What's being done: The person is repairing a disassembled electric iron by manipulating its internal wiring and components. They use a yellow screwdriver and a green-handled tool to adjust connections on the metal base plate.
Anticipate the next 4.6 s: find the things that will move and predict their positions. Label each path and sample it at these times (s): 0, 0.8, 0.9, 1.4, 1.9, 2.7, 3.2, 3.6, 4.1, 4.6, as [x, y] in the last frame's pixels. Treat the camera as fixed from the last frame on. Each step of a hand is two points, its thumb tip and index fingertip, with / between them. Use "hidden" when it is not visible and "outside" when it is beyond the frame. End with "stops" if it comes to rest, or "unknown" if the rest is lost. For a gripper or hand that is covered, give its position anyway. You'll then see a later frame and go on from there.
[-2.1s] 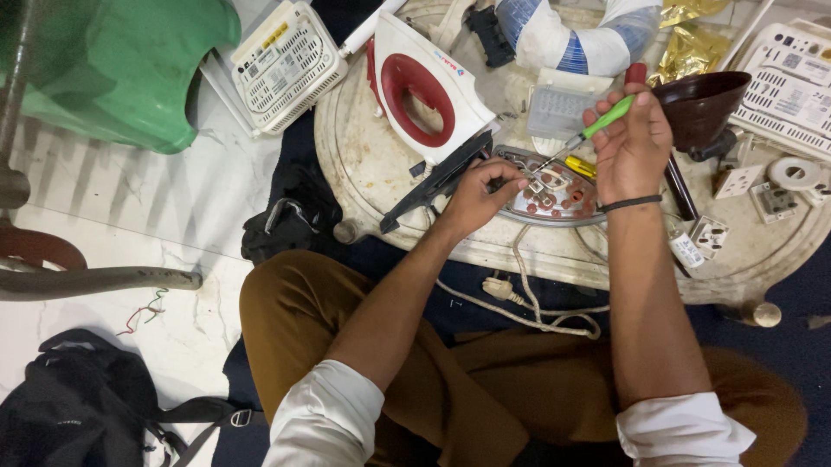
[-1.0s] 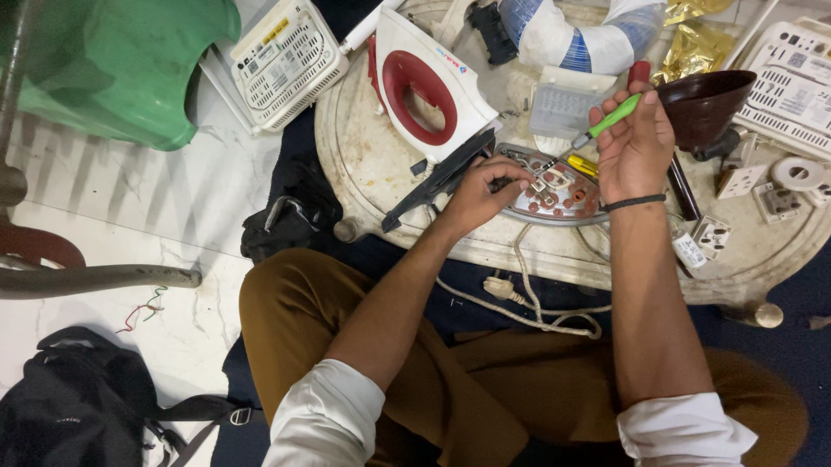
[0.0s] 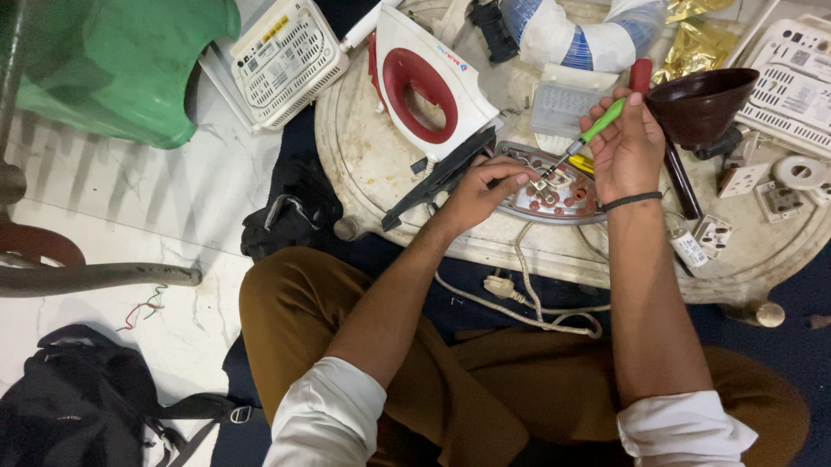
green-handled screwdriver: [590, 134] [560, 132] [561, 130] [556, 134] [557, 132] [546, 133] [541, 135] hidden hidden hidden
left hand: [526, 180]/[536, 176] [505, 189]/[512, 126] [505, 190]/[510, 128] [505, 189]/[513, 129] [506, 175]/[519, 142] [505, 171]/[508, 160] [513, 169]/[516, 153] [505, 171]/[516, 155] stops
right hand: [638, 96]/[618, 96] [598, 101]/[594, 93] [594, 101]/[593, 93] [582, 107]/[582, 98] [568, 114]/[576, 97] [532, 143]/[541, 122] [525, 141]/[528, 126] [544, 113]/[526, 146] [543, 112]/[533, 151] [562, 124]/[561, 125]

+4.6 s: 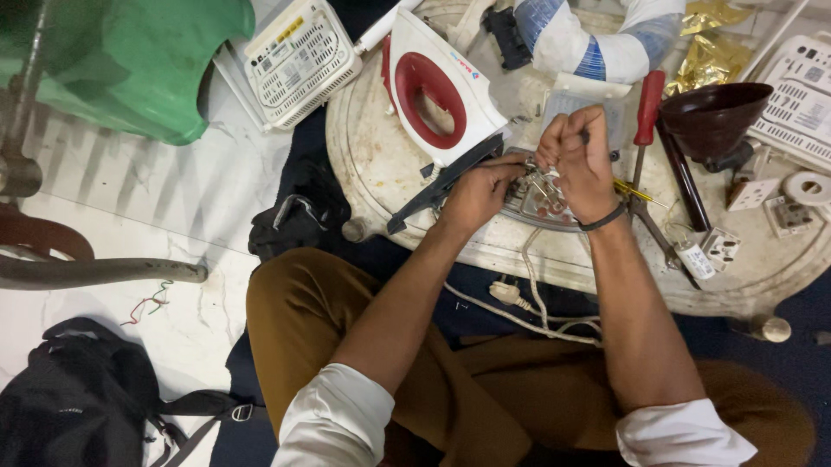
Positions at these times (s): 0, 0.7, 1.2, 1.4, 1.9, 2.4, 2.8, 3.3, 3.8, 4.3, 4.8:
green-handled screwdriver: hidden [559, 148] [542, 150] [550, 144] [549, 143] [556, 142] [551, 141] [542, 147] [538, 153] [544, 147] [544, 145]
right hand: [574, 136]/[571, 136] [527, 154]/[541, 132] [515, 160]/[534, 108] [521, 151]/[536, 104] [527, 149]/[533, 105] [541, 147]/[554, 116] [533, 145]/[537, 117] [546, 147]/[538, 123] [536, 154]/[533, 129] [550, 145]/[542, 122] [540, 149]/[540, 135]

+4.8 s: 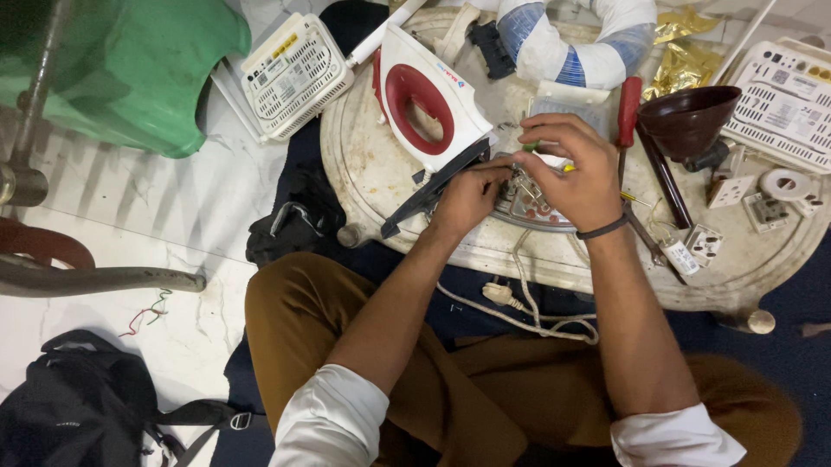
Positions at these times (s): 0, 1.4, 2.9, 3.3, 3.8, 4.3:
right hand: [525, 152]/[524, 138] [538, 148]/[528, 121] [526, 152]/[525, 133] [530, 149]/[533, 128] [530, 156]/[529, 132] [531, 149]/[538, 136]

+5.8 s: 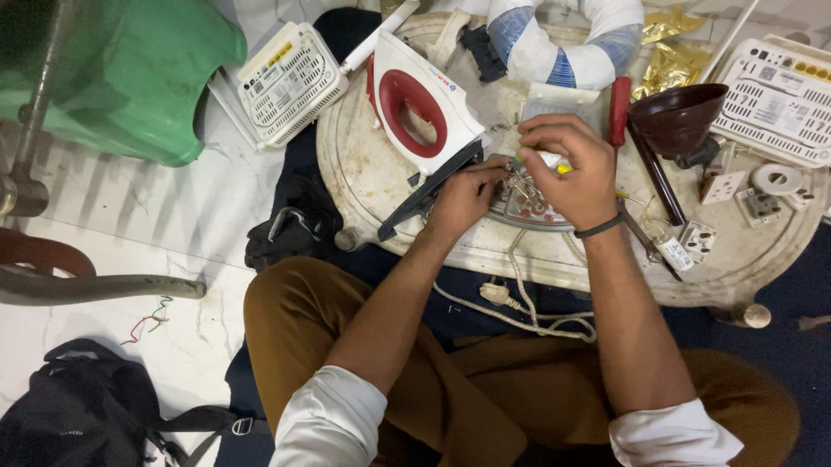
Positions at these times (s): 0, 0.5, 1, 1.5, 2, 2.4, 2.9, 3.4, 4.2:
green-handled screwdriver: [522, 156] [569, 121] [527, 174] [531, 176] [535, 173] [534, 171] [536, 173] [551, 189] [572, 236]
right hand: [527, 151]/[526, 138] [563, 129]/[564, 98] [510, 183]/[513, 174] [512, 179]/[513, 176] [510, 178]/[512, 177] [509, 176]/[514, 174] [510, 170]/[517, 162] [531, 183]/[535, 174] [550, 212]/[545, 206]

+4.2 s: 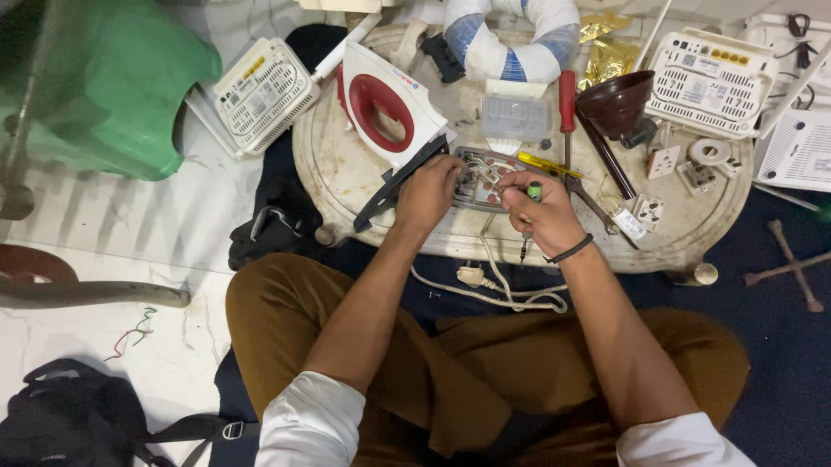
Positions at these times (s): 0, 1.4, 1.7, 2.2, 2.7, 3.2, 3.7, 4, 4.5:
left hand: [457, 170]/[462, 168] [464, 166]/[464, 162] [463, 171]/[466, 164] [463, 171]/[466, 164] [457, 181]/[461, 166] [472, 186]/[466, 167] [474, 187]/[463, 168] [473, 187]/[462, 173] [481, 189]/[461, 170]
right hand: [508, 193]/[504, 189] [502, 176]/[500, 176] stops

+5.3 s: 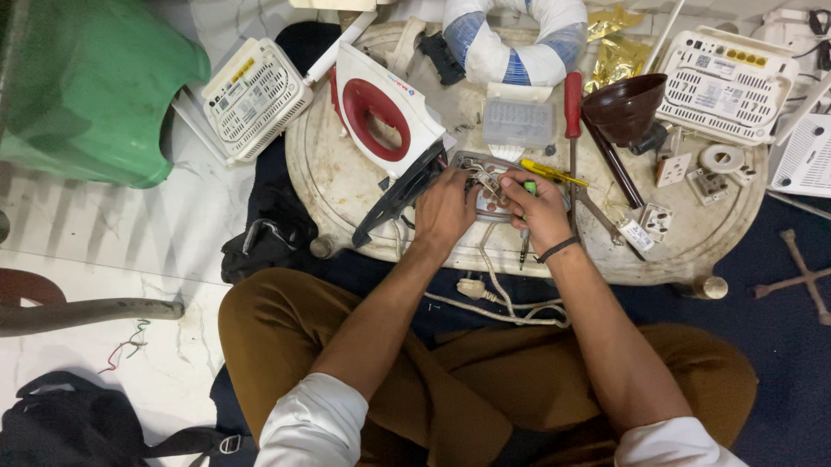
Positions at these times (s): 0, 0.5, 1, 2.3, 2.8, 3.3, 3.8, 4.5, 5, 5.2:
green-handled screwdriver: [527, 214] [528, 213] [536, 206] [538, 169] [524, 164] [540, 136] [525, 140] [555, 159] stops
iron's metal base plate with wiring: [492, 188] [492, 190] [493, 188] [494, 190] [491, 191] [495, 191] [493, 192] [507, 198] stops
left hand: [476, 189]/[468, 177] [477, 191]/[465, 177] [474, 188]/[469, 178] [473, 193]/[468, 180] [472, 195]/[465, 183] [475, 194]/[467, 183] [475, 195]/[466, 182] [495, 171]/[495, 158] [502, 162]/[488, 117] [509, 164]/[490, 118]
right hand: [506, 183]/[502, 180] [507, 184]/[503, 181] [518, 175]/[514, 171] [513, 168]/[515, 160] [505, 161]/[509, 153] [522, 135]/[524, 127] [507, 139]/[507, 131] [532, 152]/[535, 149] [535, 155]/[538, 154] [538, 154]/[541, 152]

